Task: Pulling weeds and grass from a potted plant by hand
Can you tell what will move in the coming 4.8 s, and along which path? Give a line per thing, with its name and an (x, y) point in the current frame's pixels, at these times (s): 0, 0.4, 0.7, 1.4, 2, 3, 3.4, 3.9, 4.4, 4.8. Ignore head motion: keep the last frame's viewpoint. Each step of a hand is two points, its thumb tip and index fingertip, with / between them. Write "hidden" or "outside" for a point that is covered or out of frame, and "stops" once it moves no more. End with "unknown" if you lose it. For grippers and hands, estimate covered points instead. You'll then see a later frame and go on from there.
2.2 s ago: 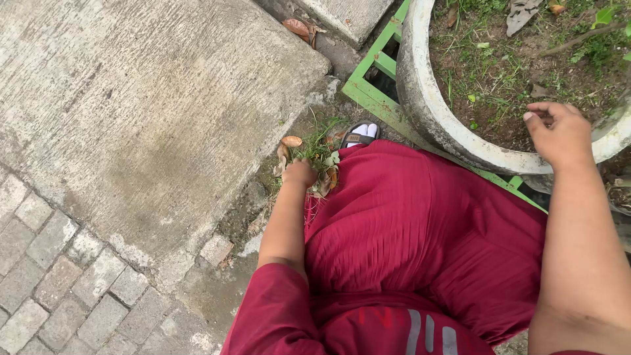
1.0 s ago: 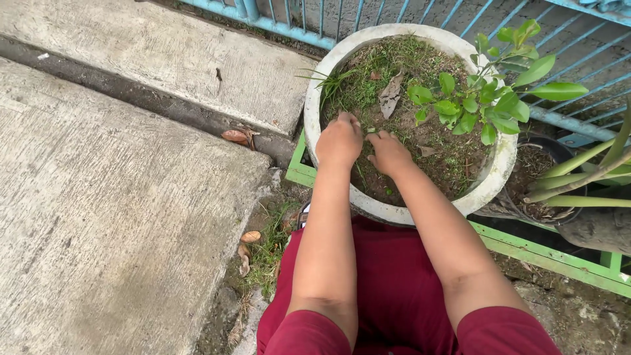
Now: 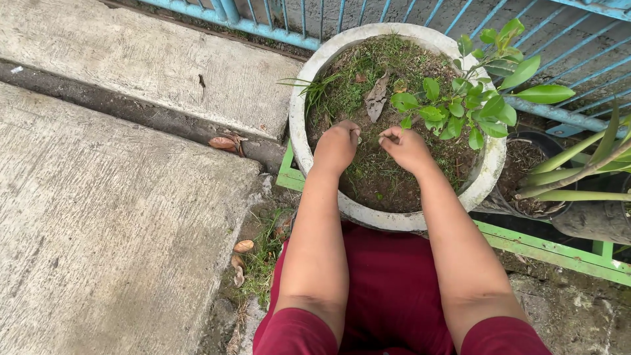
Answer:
small bunch of weed sprigs: (357, 138) (359, 135) (361, 132) (366, 125) hidden (368, 139) (366, 141) (376, 136) (370, 141) (370, 137)
left hand: (354, 131)/(355, 129) (338, 129)/(341, 125) (336, 132)/(337, 131) (371, 131)/(361, 125) (345, 126)/(343, 123) (361, 137)/(360, 134) (360, 139)/(361, 133) (378, 146)/(371, 132) (368, 140)/(362, 131) (366, 142)/(360, 131)
right hand: (382, 142)/(381, 142) (355, 147)/(354, 130) (345, 150)/(344, 142) (374, 138)/(370, 120) (351, 165)/(354, 145) (389, 147)/(382, 141) (393, 140)/(386, 133) (387, 140)/(382, 128) (376, 162)/(375, 146) (389, 159)/(381, 151)

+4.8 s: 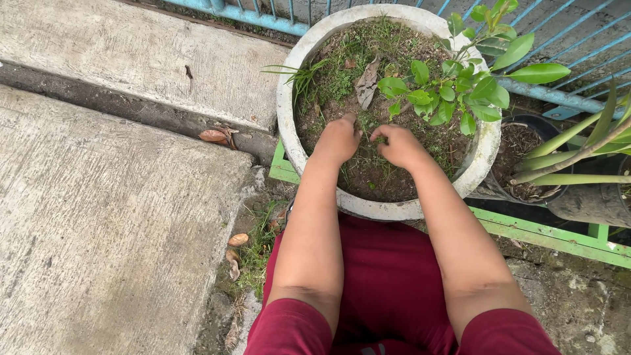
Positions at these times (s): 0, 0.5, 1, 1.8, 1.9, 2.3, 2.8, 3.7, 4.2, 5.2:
small bunch of weed sprigs: (363, 126) (368, 128) (381, 135) (366, 129) (366, 129) (367, 130) (369, 131) (388, 136) (372, 125) (364, 126)
left hand: (358, 131)/(352, 120) (366, 135)/(358, 125) (382, 144)/(379, 123) (361, 138)/(356, 122) (362, 138)/(356, 123) (368, 140)/(360, 127) (367, 143)/(361, 128) (393, 146)/(382, 124) (373, 128)/(363, 115) (361, 131)/(355, 115)
right hand: (382, 148)/(374, 140) (391, 137)/(386, 129) (385, 135)/(381, 116) (380, 158)/(377, 149) (387, 152)/(381, 148) (401, 145)/(393, 141) (391, 160)/(391, 147) (400, 143)/(393, 128) (409, 148)/(410, 140) (374, 183)/(370, 154)

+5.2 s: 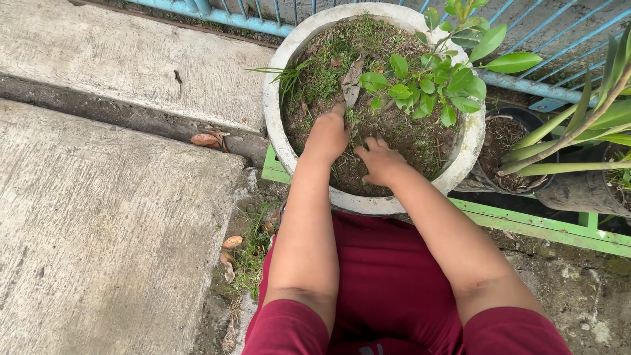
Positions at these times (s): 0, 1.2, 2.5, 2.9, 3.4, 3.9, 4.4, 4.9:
small bunch of weed sprigs: (351, 123) (366, 130) (362, 130) (364, 129) (364, 131) (367, 134) (389, 145) (378, 134)
left hand: (348, 128)/(342, 113) (356, 137)/(355, 121) (352, 140)/(351, 125) (353, 140)/(353, 124) (352, 141)/(352, 124) (356, 146)/(357, 126) (388, 157)/(387, 134) (375, 148)/(369, 123)
right hand: (363, 179)/(359, 151) (384, 157)/(382, 148) (412, 149)/(405, 142) (386, 160)/(382, 158) (393, 151)/(393, 142) (406, 146)/(401, 137) (400, 152)/(389, 125) (405, 155)/(392, 136)

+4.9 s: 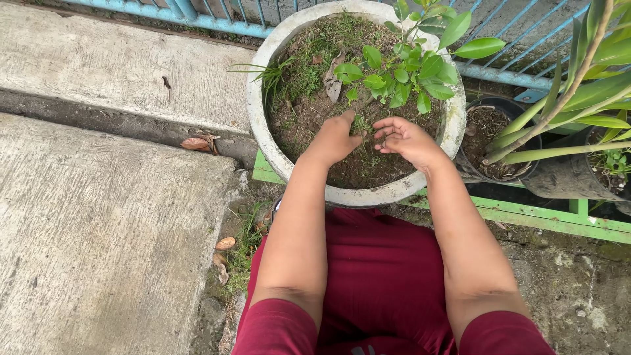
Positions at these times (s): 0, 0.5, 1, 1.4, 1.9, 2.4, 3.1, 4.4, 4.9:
small bunch of weed sprigs: (361, 126) (367, 132) (350, 119) (350, 130) (350, 120) (349, 118) (348, 118) (368, 123) (374, 119)
left hand: (358, 140)/(352, 116) (360, 144)/(366, 123) (346, 133)/(345, 108) (345, 143)/(348, 120) (345, 132)/(346, 110) (346, 132)/(345, 109) (344, 132)/(343, 110) (365, 135)/(359, 118) (375, 132)/(365, 114)
right hand: (388, 145)/(374, 127) (379, 138)/(369, 113) (371, 148)/(369, 143) (362, 142)/(359, 139) (368, 158)/(370, 156) (376, 142)/(371, 139) (408, 140)/(408, 137) (391, 133)/(387, 119) (397, 128)/(396, 114)

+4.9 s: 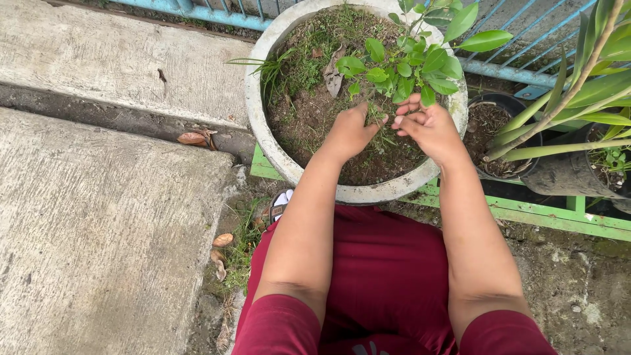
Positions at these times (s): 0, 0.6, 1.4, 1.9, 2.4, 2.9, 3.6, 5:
small bunch of weed sprigs: (375, 114) (371, 119) (369, 115) (360, 114) (353, 111) (357, 115) (362, 112) (376, 119)
left hand: (376, 127)/(366, 109) (370, 133)/(362, 111) (368, 129)/(360, 110) (357, 125)/(352, 106) (351, 124)/(345, 105) (353, 125)/(350, 110) (360, 126)/(355, 107) (366, 135)/(370, 111)
right hand: (398, 123)/(398, 109) (415, 152)/(410, 139) (390, 139)/(388, 134) (408, 123)/(404, 119) (380, 124)/(386, 112) (373, 120)/(370, 116) (371, 108)/(373, 100) (388, 115)/(388, 113)

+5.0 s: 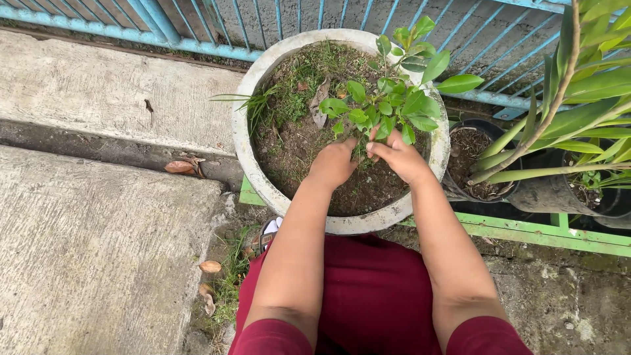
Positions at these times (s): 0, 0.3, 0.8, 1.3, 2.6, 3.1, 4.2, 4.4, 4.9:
small bunch of weed sprigs: (361, 150) (352, 143) (350, 145) (339, 141) (347, 145) (335, 144) (332, 138) (322, 137) (321, 138)
left hand: (353, 165)/(355, 141) (352, 155)/(344, 137) (352, 155)/(341, 137) (342, 155)/(331, 137) (338, 160)/(336, 138) (330, 159)/(326, 136) (339, 148)/(328, 129) (332, 146)/(318, 129) (325, 151)/(315, 130)
right hand: (372, 147)/(373, 145) (356, 156)/(353, 140) (354, 160)/(348, 158) (381, 143)/(387, 126) (353, 150)/(348, 134) (359, 135)/(359, 127) (364, 144)/(360, 153) (372, 146)/(372, 143) (366, 146)/(361, 145)

